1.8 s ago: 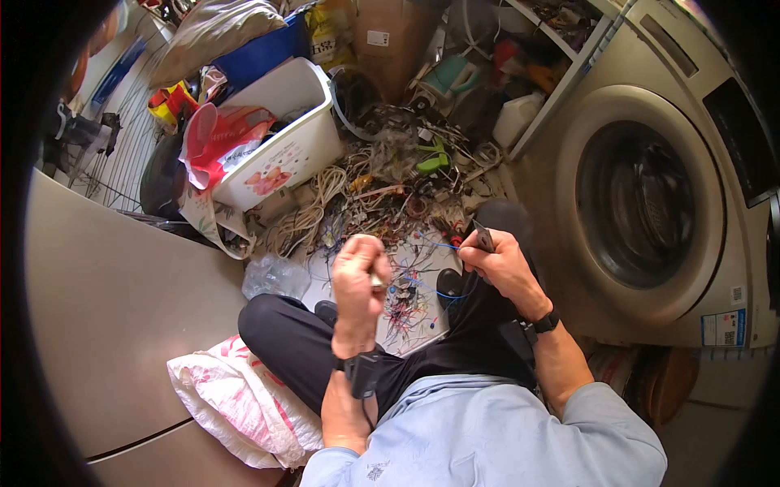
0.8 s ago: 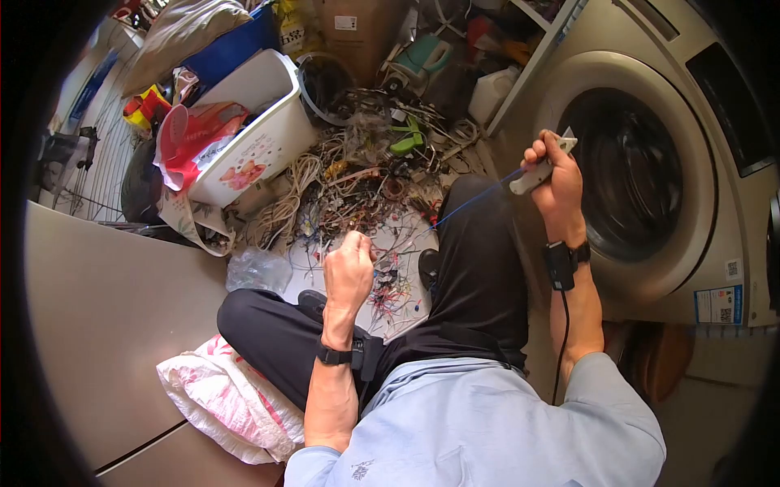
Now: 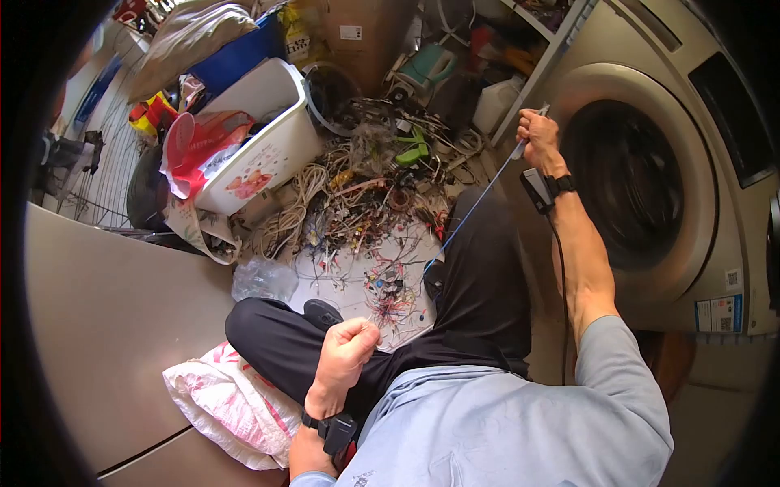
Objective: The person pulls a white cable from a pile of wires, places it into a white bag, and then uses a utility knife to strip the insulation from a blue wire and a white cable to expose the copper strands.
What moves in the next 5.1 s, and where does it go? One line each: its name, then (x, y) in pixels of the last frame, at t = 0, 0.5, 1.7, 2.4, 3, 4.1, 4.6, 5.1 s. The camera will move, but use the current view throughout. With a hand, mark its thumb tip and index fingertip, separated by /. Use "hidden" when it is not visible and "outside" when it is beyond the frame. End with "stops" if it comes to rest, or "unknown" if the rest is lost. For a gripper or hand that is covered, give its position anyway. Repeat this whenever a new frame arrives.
utility knife: (529, 133) (539, 98) (438, 273) (486, 146) (497, 154) (466, 295) (478, 218) (508, 178)
blue wire: (475, 205) (452, 213) (389, 258) (364, 241) (385, 244) (392, 282) (393, 252) (410, 226)
bunch of copper strands: (385, 315) (322, 363) (305, 291) (224, 357) (172, 374) (203, 306) (184, 322) (150, 339)
left hand: (374, 328)/(375, 341) (295, 391)/(296, 406) (286, 301)/(301, 322) (202, 380)/(215, 400) (135, 412)/(140, 420) (158, 338)/(166, 349) (162, 341)/(163, 348) (134, 349)/(135, 355)
right hand: (523, 107)/(525, 109) (527, 92)/(527, 94) (437, 238)/(416, 243) (479, 123)/(471, 124) (493, 154)/(494, 156) (471, 256)/(449, 262) (490, 178)/(480, 183) (503, 146)/(495, 153)

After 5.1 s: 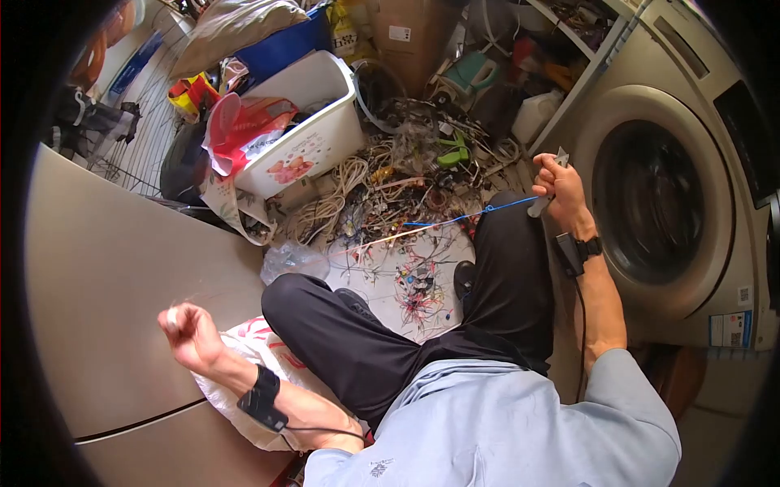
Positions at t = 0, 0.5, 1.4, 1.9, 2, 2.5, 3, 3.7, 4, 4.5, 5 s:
utility knife: (548, 185) (580, 162) (564, 139) (550, 116) (549, 117) (506, 143) (444, 204) (432, 240) (439, 235) (428, 215) (463, 199)
blue wire: (466, 217) (496, 200) (496, 184) (505, 164) (492, 165) (490, 161) (436, 191) (412, 218) (413, 223) (392, 206) (416, 182)
bunch of copper strands: (180, 304) (323, 238) (396, 229) (355, 296) (277, 305) (315, 201) (405, 213) (406, 212) (401, 204) (406, 220) (371, 211)
left hand: (161, 312)/(161, 318) (312, 254)/(306, 259) (388, 234)/(382, 241) (299, 317)/(309, 332) (218, 336)/(234, 346) (277, 207)/(282, 217) (389, 201)/(403, 206) (403, 210)/(412, 212) (399, 210)/(409, 214) (407, 212)/(409, 219) (346, 203)/(359, 211)
right hand: (546, 154)/(539, 161) (570, 140)/(566, 146) (550, 127)/(545, 132) (534, 112)/(537, 115) (538, 113)/(540, 117) (489, 126)/(485, 136) (430, 217)/(433, 229) (427, 253)/(429, 249) (435, 247)/(427, 243) (415, 224)/(418, 221) (442, 187)/(442, 193)

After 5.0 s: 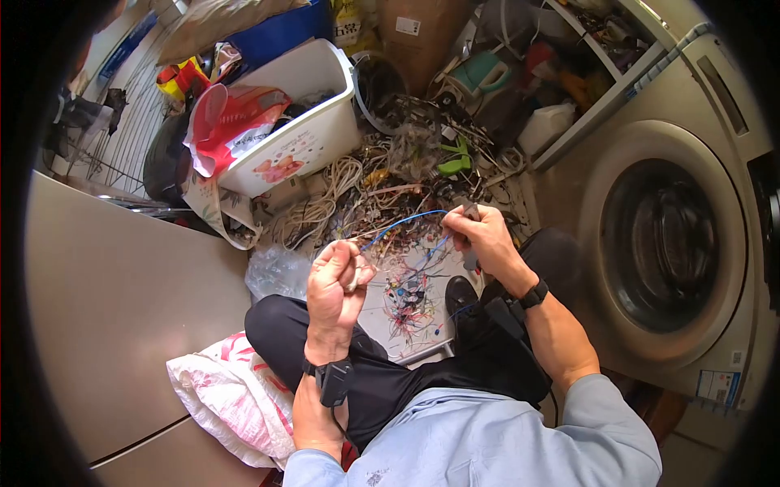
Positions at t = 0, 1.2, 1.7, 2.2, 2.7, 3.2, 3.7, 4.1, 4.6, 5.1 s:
utility knife: (470, 235) (601, 184) (502, 210) (451, 221) (445, 234) (439, 240) (448, 239) (463, 240) (465, 233) (497, 217)
blue wire: (420, 215) (520, 226) (461, 184) (414, 206) (405, 221) (418, 220) (409, 227) (415, 228) (418, 217) (426, 194)
bunch of copper strands: (367, 250) (180, 299) (391, 241) (419, 247) (411, 254) (418, 260) (413, 262) (403, 247) (389, 231) (316, 216)
left hand: (338, 239)/(353, 249) (163, 315)/(163, 317) (357, 218)/(368, 221) (407, 233)/(421, 237) (399, 233)/(412, 234) (416, 242)/(423, 242) (414, 245)/(412, 255) (399, 235)/(403, 242) (374, 228)/(383, 226) (296, 219)/(306, 216)
right hand: (448, 220)/(447, 226) (597, 172)/(598, 175) (487, 188)/(485, 199) (432, 213)/(426, 221) (418, 243)/(418, 248) (422, 258)/(424, 261) (427, 256)/(429, 261) (437, 236)/(434, 243) (441, 217)/(440, 227) (482, 194)/(479, 204)

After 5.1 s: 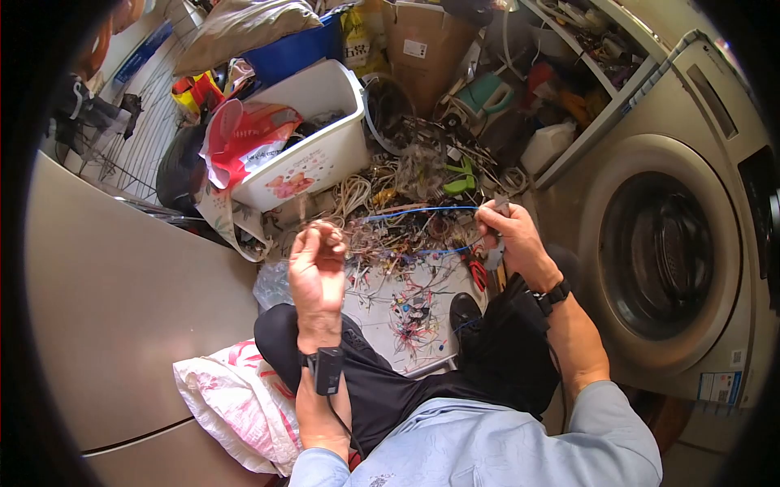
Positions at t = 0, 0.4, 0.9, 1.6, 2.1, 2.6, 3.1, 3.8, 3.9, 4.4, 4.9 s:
utility knife: (497, 231) (516, 232) (566, 210) (637, 194) (637, 174) (638, 166) (644, 192) (594, 319) (592, 318) (546, 341) hidden
blue wire: (431, 209) (420, 226) (452, 230) (554, 222) (609, 128) (570, 109) (604, 113) (539, 305) (541, 306) (497, 335) (503, 358)
bunch of copper strands: (329, 228) (309, 230) (273, 256) (180, 271) (210, 230) (290, 240) (310, 246) (334, 239) (343, 239) (425, 237) (606, 266)
left hand: (311, 230)/(321, 227) (279, 232)/(282, 238) (252, 245)/(257, 250) (187, 272)/(188, 276) (207, 235)/(208, 240) (277, 220)/(282, 229) (294, 220)/(299, 230) (326, 218)/(328, 226) (331, 218)/(333, 226) (388, 208)/(405, 218) (588, 272)/(593, 268)
right hand: (483, 210)/(481, 220) (506, 208)/(506, 217) (561, 183)/(559, 189) (628, 169)/(625, 174) (636, 143)/(628, 148) (642, 125)/(629, 128) (659, 148)/(642, 149) (578, 317)/(572, 321) (577, 317)/(571, 320) (536, 348)/(529, 350) (522, 366)/(518, 361)

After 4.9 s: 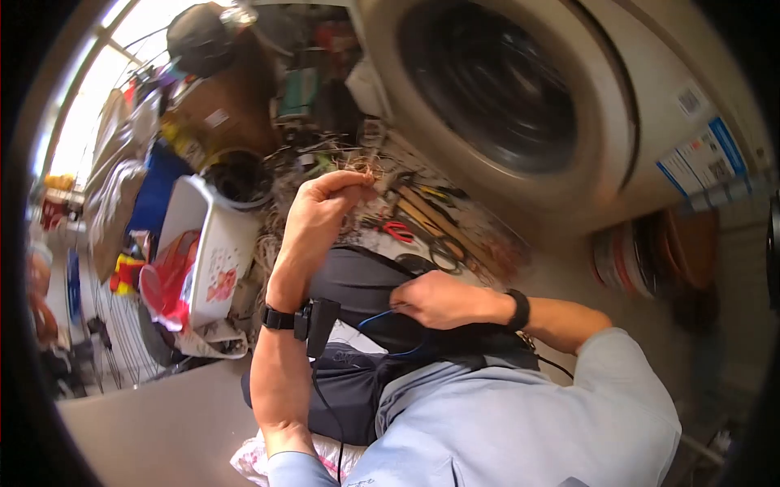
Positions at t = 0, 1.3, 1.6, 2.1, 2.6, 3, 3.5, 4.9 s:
blue wire: (378, 317) hidden hidden hidden hidden hidden hidden (229, 311)
bunch of copper strands: (366, 173) (570, 241) (577, 243) (577, 249) (576, 250) (576, 250) (576, 250) hidden
left hand: (361, 192)/(370, 181) (542, 234)/(560, 230) (559, 239)/(571, 233) (561, 245)/(576, 240) (550, 250)/(575, 248) (584, 267)/(601, 253) (564, 239)/(566, 230) (179, 318)/(186, 323)
right hand: (405, 311)/(400, 308) (427, 316)/(432, 313) (433, 319)/(437, 315) (438, 321)/(447, 317) (476, 330)/(471, 308) (445, 331)/(444, 321) (448, 318)/(454, 310) (271, 310)/(277, 311)

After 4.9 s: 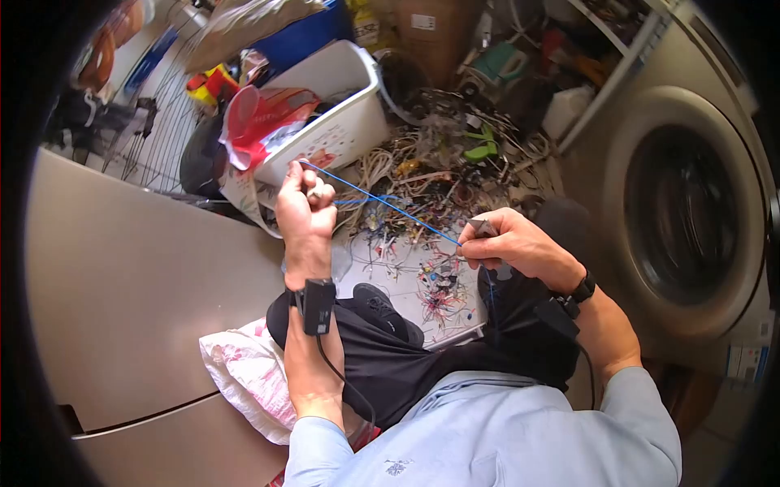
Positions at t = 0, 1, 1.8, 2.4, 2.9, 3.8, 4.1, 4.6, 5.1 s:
utility knife: (483, 233) (413, 173) (414, 181) (433, 152) (471, 117) (414, 171) (415, 176) (416, 173) (416, 188)
blue wire: (392, 207) (349, 158) (332, 166) (372, 173) (422, 167) (380, 154) (379, 155) (356, 157) (163, 374)
left hand: (294, 162)/(302, 174) (349, 160)/(357, 163) (325, 153)/(336, 151) (368, 170)/(376, 176) (402, 195)/(404, 203) (389, 171)/(396, 173) (389, 175)/(401, 176) (366, 168)/(378, 170) (103, 358)/(110, 352)
right hand: (464, 248)/(463, 252) (392, 186)/(396, 190) (395, 178)/(398, 199) (412, 137)/(409, 143) (455, 99)/(450, 102) (399, 188)/(405, 190) (400, 194)/(406, 197) (400, 178)/(400, 183) (390, 186)/(391, 195)

